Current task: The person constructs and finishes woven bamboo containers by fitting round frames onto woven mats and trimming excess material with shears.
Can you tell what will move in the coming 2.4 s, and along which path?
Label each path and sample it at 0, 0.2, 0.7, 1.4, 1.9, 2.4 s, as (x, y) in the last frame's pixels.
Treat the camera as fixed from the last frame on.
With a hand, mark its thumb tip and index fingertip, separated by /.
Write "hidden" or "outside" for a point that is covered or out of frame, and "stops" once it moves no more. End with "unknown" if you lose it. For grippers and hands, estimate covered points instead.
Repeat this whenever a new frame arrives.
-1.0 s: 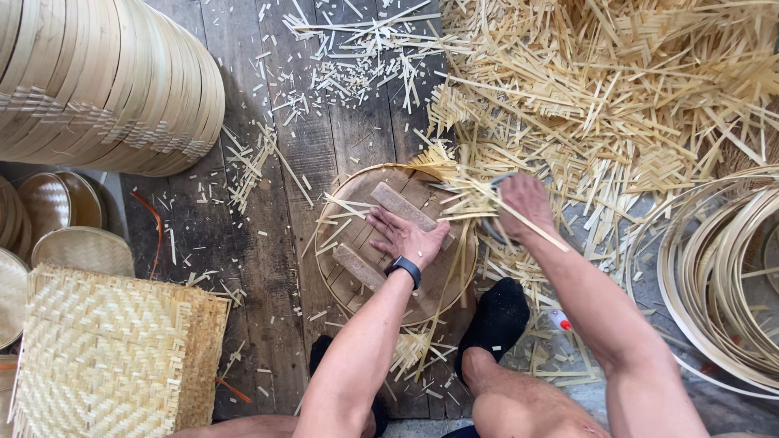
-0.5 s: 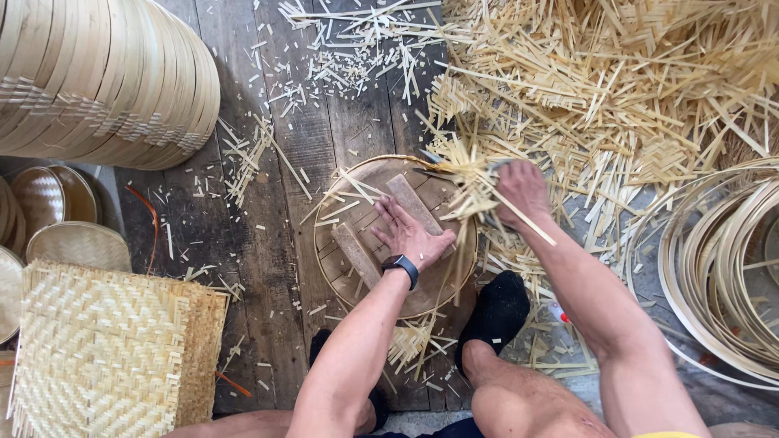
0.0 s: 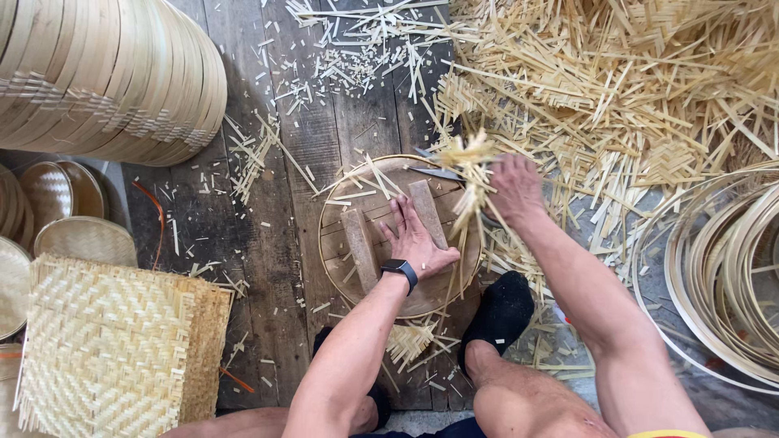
metal shears: (463, 175) (466, 174) (462, 171) (525, 209) (484, 193) (472, 179)
left hand: (458, 254)/(400, 197) (454, 261)/(405, 198) (450, 263)/(412, 202) (439, 197)/(377, 202) (444, 200)/(378, 204) (449, 202)/(379, 202)
right hand: (491, 191)/(507, 169) (502, 176)/(510, 174) (500, 183)/(504, 173) (527, 226)/(548, 228) (508, 204)/(524, 203) (500, 187)/(513, 184)

